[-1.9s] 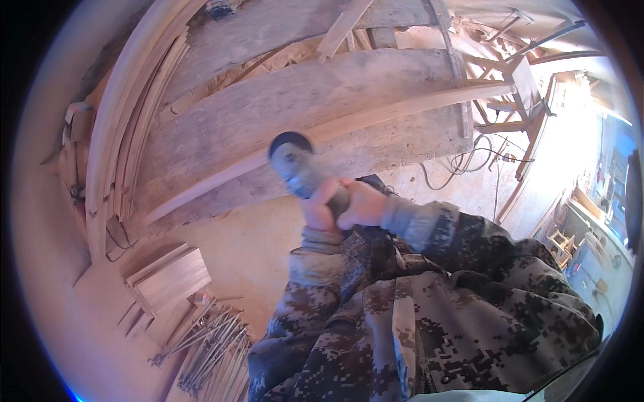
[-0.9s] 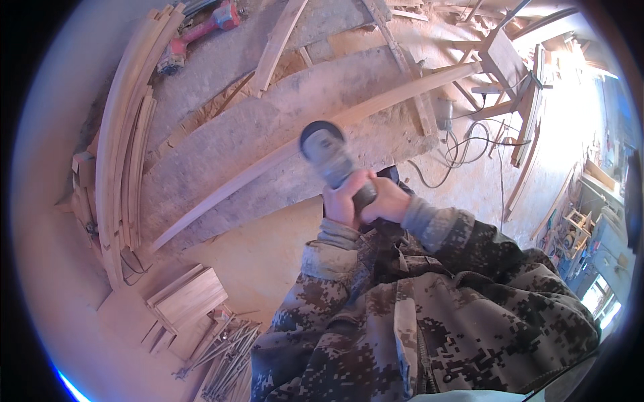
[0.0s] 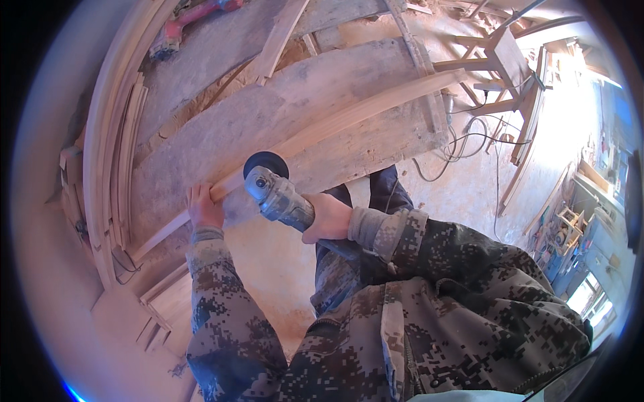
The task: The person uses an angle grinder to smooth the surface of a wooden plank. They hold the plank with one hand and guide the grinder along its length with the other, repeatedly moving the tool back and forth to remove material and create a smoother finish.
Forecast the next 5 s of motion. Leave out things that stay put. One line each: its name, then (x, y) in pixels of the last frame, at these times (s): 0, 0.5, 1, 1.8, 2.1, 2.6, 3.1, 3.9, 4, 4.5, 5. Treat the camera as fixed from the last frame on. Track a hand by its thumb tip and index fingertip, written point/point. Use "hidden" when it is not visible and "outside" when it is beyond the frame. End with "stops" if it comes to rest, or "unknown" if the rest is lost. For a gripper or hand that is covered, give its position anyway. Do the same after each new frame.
grey angle grinder: (285, 204) (329, 178) (349, 171) (442, 131) (445, 129) (460, 125) (373, 141) (342, 157) (327, 172) (468, 116) (385, 142)
long curved wooden plank: (292, 148) (283, 153) (300, 144) (302, 138) (306, 133) (303, 134) (301, 139) (278, 146) (301, 131) (296, 132) (269, 147)
left hand: (218, 198)/(211, 187) (218, 197)/(212, 186) (236, 186)/(226, 176) (232, 188)/(215, 182) (276, 159)/(259, 155) (271, 161)/(256, 155) (272, 161)/(259, 152) (241, 174)/(232, 164) (234, 179)/(224, 171) (230, 181)/(214, 166) (391, 175)/(383, 158)
right hand: (306, 239)/(299, 212) (338, 224)/(334, 202) (359, 220)/(351, 196) (435, 172)/(433, 149) (442, 171)/(436, 150) (456, 162)/(450, 139) (385, 191)/(378, 161) (356, 204)/(349, 173) (346, 213)/(335, 182) (465, 141)/(457, 126) (390, 185)/(380, 157)

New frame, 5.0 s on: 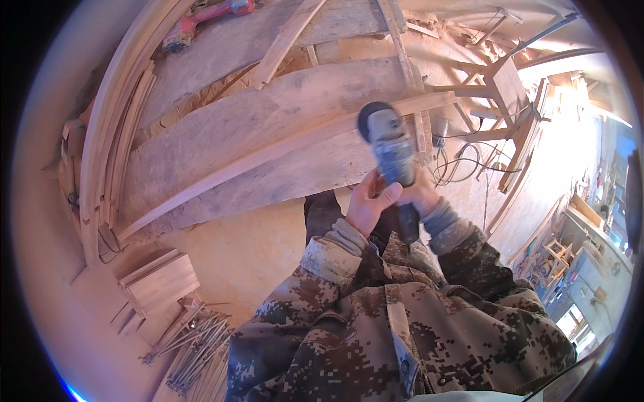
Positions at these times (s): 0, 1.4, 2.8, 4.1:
grey angle grinder: (392, 157) (431, 145) (171, 234) (142, 244)
left hand: (395, 188)/(388, 172) (450, 158)/(445, 155) (180, 231)/(182, 225) (143, 242)/(146, 237)
right hand: (393, 198)/(385, 171) (435, 184)/(427, 167) (192, 257)/(185, 243) (156, 263)/(154, 253)

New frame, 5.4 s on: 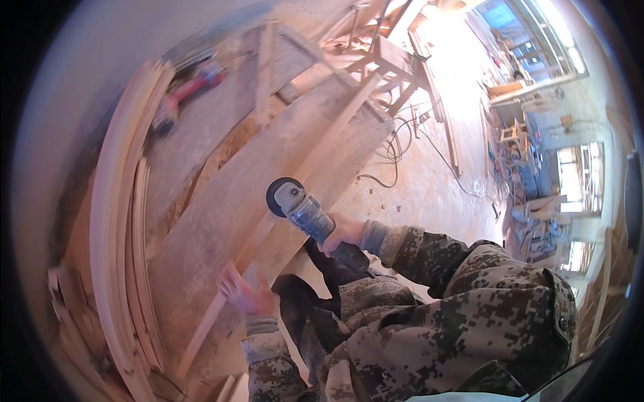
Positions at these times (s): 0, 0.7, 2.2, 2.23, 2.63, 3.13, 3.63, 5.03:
grey angle grinder: (308, 215) (405, 110) (216, 330) (213, 332) (217, 315) (245, 273) (275, 208) (211, 302)
long curved wooden plank: (270, 218) (286, 163) (184, 297) stops
left hand: (258, 272)/(230, 260) (245, 252)/(227, 233) (219, 324)/(215, 320) (216, 327)/(212, 323) (228, 312)/(222, 308) (263, 267)/(257, 261) (301, 211)/(294, 208) (221, 298)/(221, 295)
right hand: (325, 250)/(313, 234) (402, 122)/(395, 124) (249, 344)/(237, 336) (248, 345)/(237, 338) (261, 332)/(251, 325) (283, 294)/(270, 281) (300, 247)/(293, 241) (251, 322)/(238, 319)

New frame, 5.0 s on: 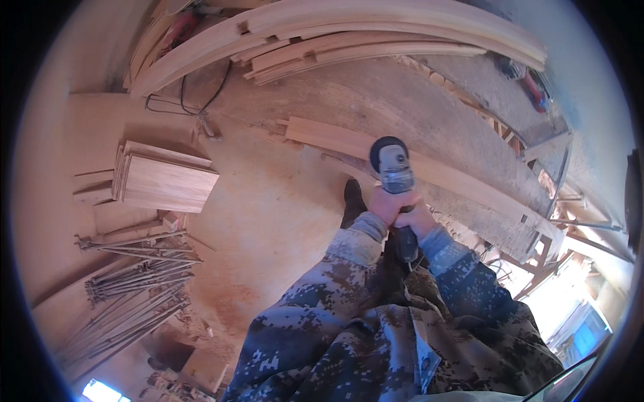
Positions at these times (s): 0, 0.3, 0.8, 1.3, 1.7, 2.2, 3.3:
grey angle grinder: (397, 181) (316, 154) (305, 148) (359, 181) (380, 189) (415, 202) (471, 211)
left hand: (412, 194)/(407, 190) (335, 157)/(334, 157) (323, 153)/(324, 152) (372, 192)/(370, 184) (394, 205)/(391, 200) (425, 224)/(422, 219) (478, 230)/(472, 227)
right hand: (390, 223)/(385, 209) (327, 195)/(324, 183) (314, 191)/(311, 177) (357, 222)/(354, 206) (369, 227)/(373, 213) (395, 240)/(397, 230) (449, 239)/(451, 227)

